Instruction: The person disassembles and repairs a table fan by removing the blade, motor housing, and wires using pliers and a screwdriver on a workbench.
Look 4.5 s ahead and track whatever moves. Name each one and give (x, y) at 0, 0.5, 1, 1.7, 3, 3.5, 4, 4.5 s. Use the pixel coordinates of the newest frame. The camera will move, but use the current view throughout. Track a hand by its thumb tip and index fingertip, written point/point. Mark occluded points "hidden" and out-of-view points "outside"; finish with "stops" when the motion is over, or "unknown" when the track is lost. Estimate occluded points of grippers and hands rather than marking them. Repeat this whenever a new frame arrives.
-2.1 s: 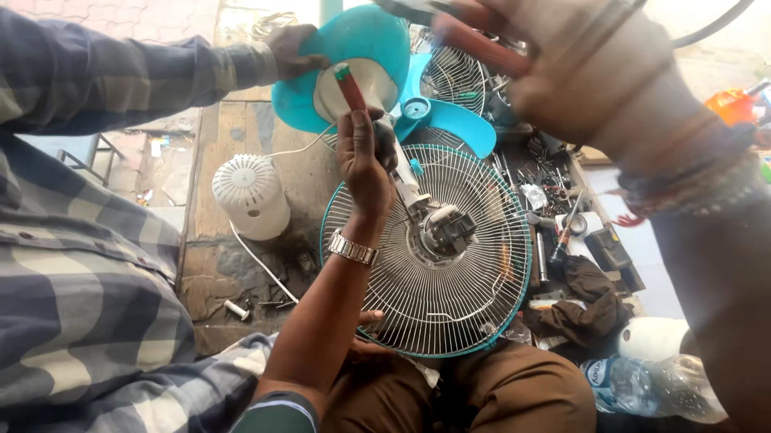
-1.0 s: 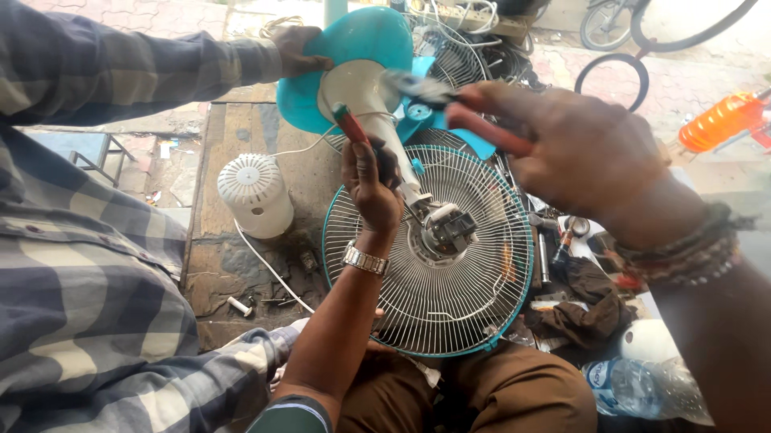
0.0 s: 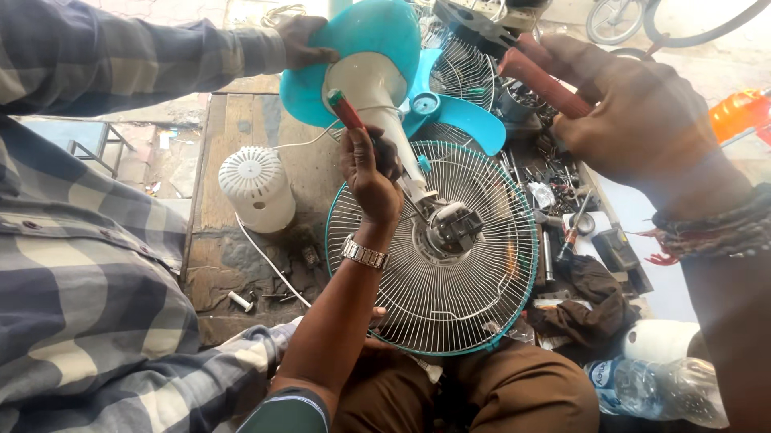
red-handled pliers: (520, 63) (500, 52) (561, 162) (607, 246) hidden hidden (582, 273) (582, 273)
red screwdriver with green cap: (371, 147) (369, 152) (367, 144) (593, 287) (550, 269) stops
black and orange screwdriver: hidden hidden hidden hidden (579, 229) (567, 227) (464, 197) (457, 193)
left hand: (351, 131)/(374, 136) (348, 138)/(372, 138) (354, 137)/(373, 141) (560, 315)/(585, 277) (435, 248)/(420, 219) (444, 255)/(426, 208) (447, 255)/(434, 208) (448, 255)/(434, 211)
right hand: (569, 117)/(548, 30) (559, 105)/(528, 22) (377, 60)/(347, 17) (586, 262)/(615, 226) (573, 241)/(600, 225) (727, 210)/(652, 196) (483, 175)/(472, 180) (473, 165)/(457, 174)

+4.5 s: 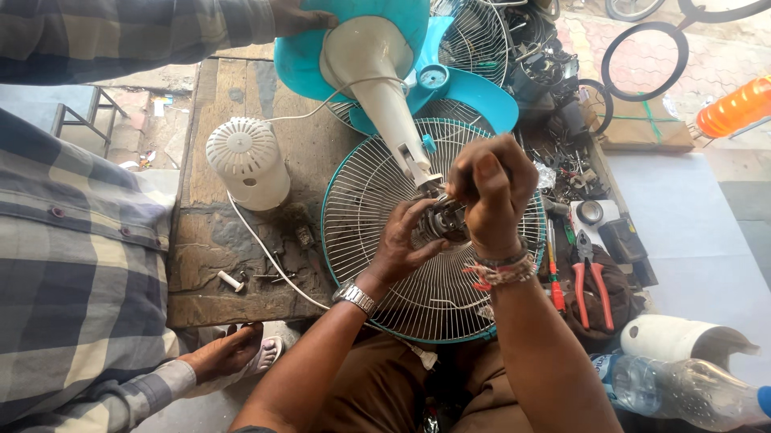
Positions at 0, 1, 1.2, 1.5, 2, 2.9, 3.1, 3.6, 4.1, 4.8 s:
black and orange screwdriver: (467, 188) (471, 191) (453, 195) (459, 185) hidden hidden hidden hidden hidden hidden
left hand: (449, 249)/(437, 203) (449, 250)/(431, 202) (444, 251)/(430, 208) (444, 250)/(429, 205) (442, 251)/(424, 206) stops
right hand: (487, 157)/(468, 167) (481, 167)/(487, 153) (452, 176)/(443, 190) (442, 180)/(437, 173) (450, 206)/(462, 175) (421, 223)/(412, 163) (422, 200)/(435, 174) (426, 215)/(429, 166) (422, 212)/(425, 174) (426, 217)/(431, 180)

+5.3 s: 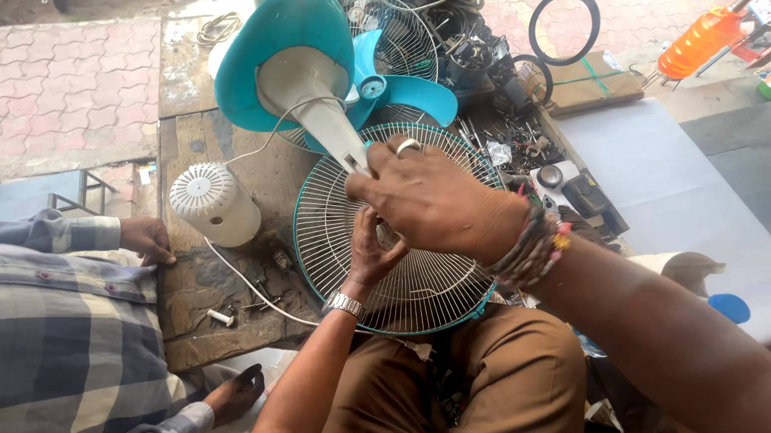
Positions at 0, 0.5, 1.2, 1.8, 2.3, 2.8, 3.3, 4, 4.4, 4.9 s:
black and orange screwdriver: hidden hidden (551, 213) (533, 226) stops
left hand: (413, 241)/(386, 202) (412, 241)/(384, 202) (382, 211)/(386, 200) (382, 209)/(387, 201) (382, 210)/(388, 202) (379, 207)/(383, 192) (380, 210)/(386, 201) stops
right hand: (366, 210)/(364, 169) (375, 204)/(376, 179) (547, 229)/(560, 212) (535, 248)/(544, 232) stops

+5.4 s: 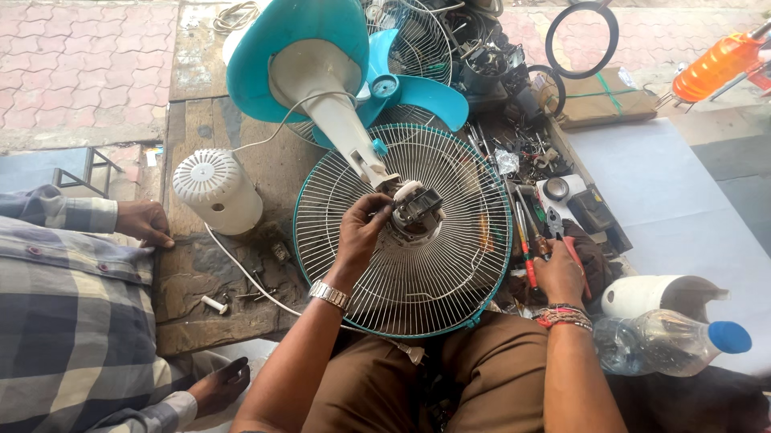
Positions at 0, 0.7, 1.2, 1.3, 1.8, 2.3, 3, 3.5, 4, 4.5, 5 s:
black and orange screwdriver: (538, 237) (502, 155) (399, 190) (397, 192) (386, 197) (386, 196) hidden hidden hidden hidden hidden
left hand: (389, 211)/(393, 206) (388, 217)/(389, 200) (389, 221)/(390, 195) (389, 222)/(391, 197) (389, 221)/(390, 197) (390, 222)/(389, 198) (389, 224)/(386, 197) (387, 225)/(390, 209) (392, 226)/(389, 215) (394, 228)/(392, 216) (387, 229)/(386, 202)
right hand: (535, 259)/(550, 243) (524, 177)/(561, 142) (415, 202)/(395, 162) (411, 202)/(389, 168) (405, 201)/(386, 191) (389, 203)/(369, 168) (369, 192)/(357, 156) (363, 207)/(373, 167) (354, 197)/(370, 173) (367, 203)/(361, 175) (404, 201)/(404, 195)

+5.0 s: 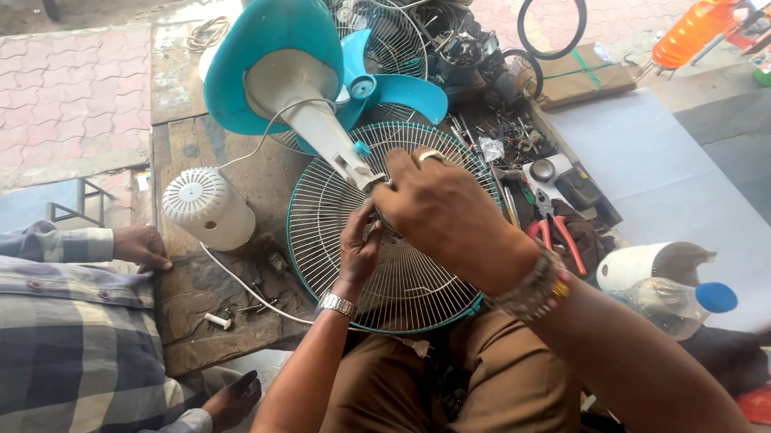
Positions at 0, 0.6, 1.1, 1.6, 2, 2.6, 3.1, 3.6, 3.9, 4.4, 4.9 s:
left hand: (381, 226)/(377, 199) (376, 209)/(380, 197) (379, 204)/(381, 198) (380, 206)/(382, 196) (382, 204)/(382, 199) (384, 201)/(382, 198) (382, 198)/(378, 195) (382, 202)/(384, 195) stops
right hand: (392, 196)/(391, 190) (536, 231)/(554, 214) (504, 234)/(518, 207) (492, 237)/(502, 211) (488, 239)/(496, 216) (486, 238)/(493, 219) stops

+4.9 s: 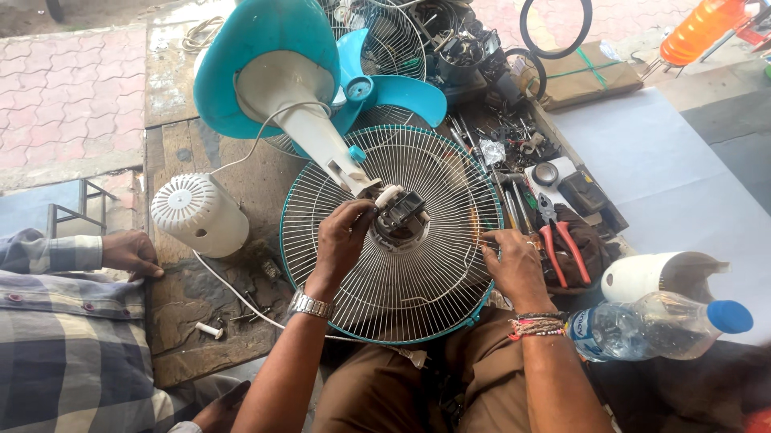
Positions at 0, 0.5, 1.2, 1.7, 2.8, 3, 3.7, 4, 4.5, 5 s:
black and orange screwdriver: (524, 214) (524, 214) (524, 214) (524, 214) (533, 230) (530, 232) (542, 244) (470, 306) (470, 310) (461, 304)
thin metal motor screw: (371, 207) (237, 206) hidden hidden hidden hidden hidden hidden hidden hidden
left hand: (373, 216)/(375, 205) (264, 222)/(261, 207) (227, 278)/(219, 277) (420, 228)/(379, 159) (385, 197)/(388, 185) (391, 198)/(390, 172) (414, 236)/(389, 175) (415, 245)/(381, 183) (412, 245)/(372, 186) (409, 245)/(374, 184)
right hand: (484, 248)/(488, 234) (483, 250)/(487, 235) (485, 247)/(487, 234) (447, 247)/(453, 227) (520, 248)/(530, 232) (521, 247)/(529, 232) (513, 248)/(527, 236) (441, 306)/(451, 284) stops

